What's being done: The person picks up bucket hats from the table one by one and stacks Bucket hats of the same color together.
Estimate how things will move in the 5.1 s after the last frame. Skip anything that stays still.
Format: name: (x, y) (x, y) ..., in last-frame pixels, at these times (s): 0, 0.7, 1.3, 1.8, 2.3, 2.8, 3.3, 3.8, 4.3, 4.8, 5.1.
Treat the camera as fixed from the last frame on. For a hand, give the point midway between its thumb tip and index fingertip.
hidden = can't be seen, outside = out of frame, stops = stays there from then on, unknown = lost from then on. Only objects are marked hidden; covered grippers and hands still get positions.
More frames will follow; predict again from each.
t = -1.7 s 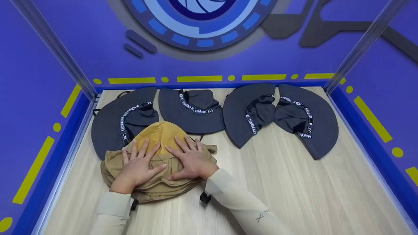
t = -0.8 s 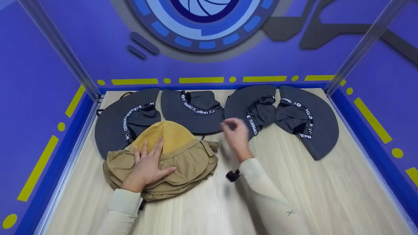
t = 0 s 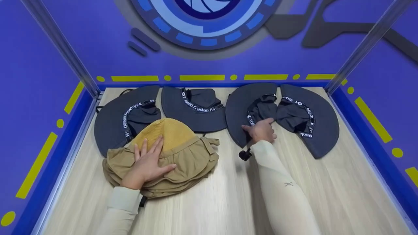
dark gray bucket hat with lettered band: (251, 111) (251, 108) (248, 105) (256, 101) (250, 117) (247, 128) (247, 117) (270, 118) (277, 138) (273, 158) (271, 160)
right hand: (258, 126) (258, 121) (254, 113) (276, 121) (283, 127) (285, 135) (301, 107) (318, 119) (322, 135) (314, 145) (308, 151)

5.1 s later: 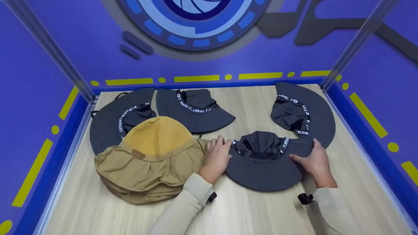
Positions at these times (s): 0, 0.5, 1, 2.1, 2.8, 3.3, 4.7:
dark gray bucket hat with lettered band: (305, 114) (305, 114) (305, 114) (310, 107) (291, 96) (259, 116) (256, 117)
left hand: (234, 152) (258, 166) (266, 175) (266, 174) (267, 166) (229, 121) (215, 116)
right hand: (304, 148) (313, 136) (327, 133) (330, 115) (314, 112) (302, 128) (301, 118)

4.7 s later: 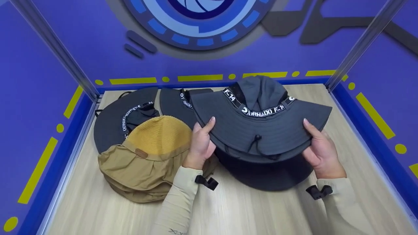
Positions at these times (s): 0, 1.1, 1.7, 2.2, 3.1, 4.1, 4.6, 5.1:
dark gray bucket hat with lettered band: (260, 117) (280, 106) (275, 139) (271, 148) (273, 151) stops
left hand: (218, 116) (235, 118) (233, 140) (229, 147) (228, 144) (228, 117) (225, 122) (225, 124)
right hand: (306, 119) (326, 114) (318, 136) (316, 143) (258, 151) unknown

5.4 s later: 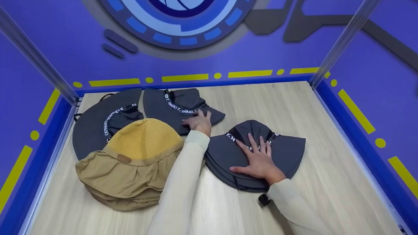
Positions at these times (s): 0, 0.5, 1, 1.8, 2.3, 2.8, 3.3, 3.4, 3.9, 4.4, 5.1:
dark gray bucket hat with lettered band: (180, 110) (183, 110) (196, 100) (201, 97) (221, 117) (229, 122) (247, 110) (255, 107) (262, 124) (259, 145) (254, 150)
left hand: (209, 118) (206, 111) (209, 100) (193, 111) (190, 123) (193, 131) (197, 124) (198, 122) (210, 134) (217, 143) (226, 154)

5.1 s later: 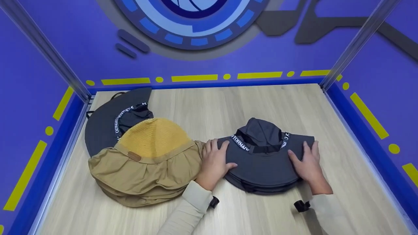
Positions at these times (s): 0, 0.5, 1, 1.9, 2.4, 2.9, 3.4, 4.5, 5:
dark gray bucket hat with lettered band: (116, 119) (116, 119) (116, 119) (116, 119) (116, 119) (116, 119) (116, 118) (114, 106) (147, 95)
left hand: (235, 155) (232, 156) (223, 152) (117, 124) (98, 140) (94, 140) (96, 143) (99, 122) (118, 114)
right hand: (300, 148) (297, 148) (251, 158) (248, 159) unknown

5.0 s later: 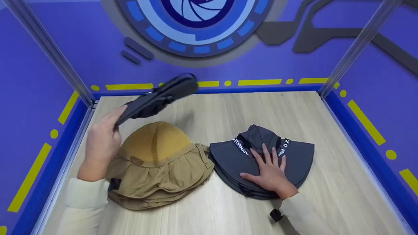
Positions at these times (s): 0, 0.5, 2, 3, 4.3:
dark gray bucket hat with lettered band: (155, 99) (198, 122) (230, 130) (265, 95) (261, 155)
left hand: (124, 117) (164, 126) (177, 121) (211, 105) (231, 160)

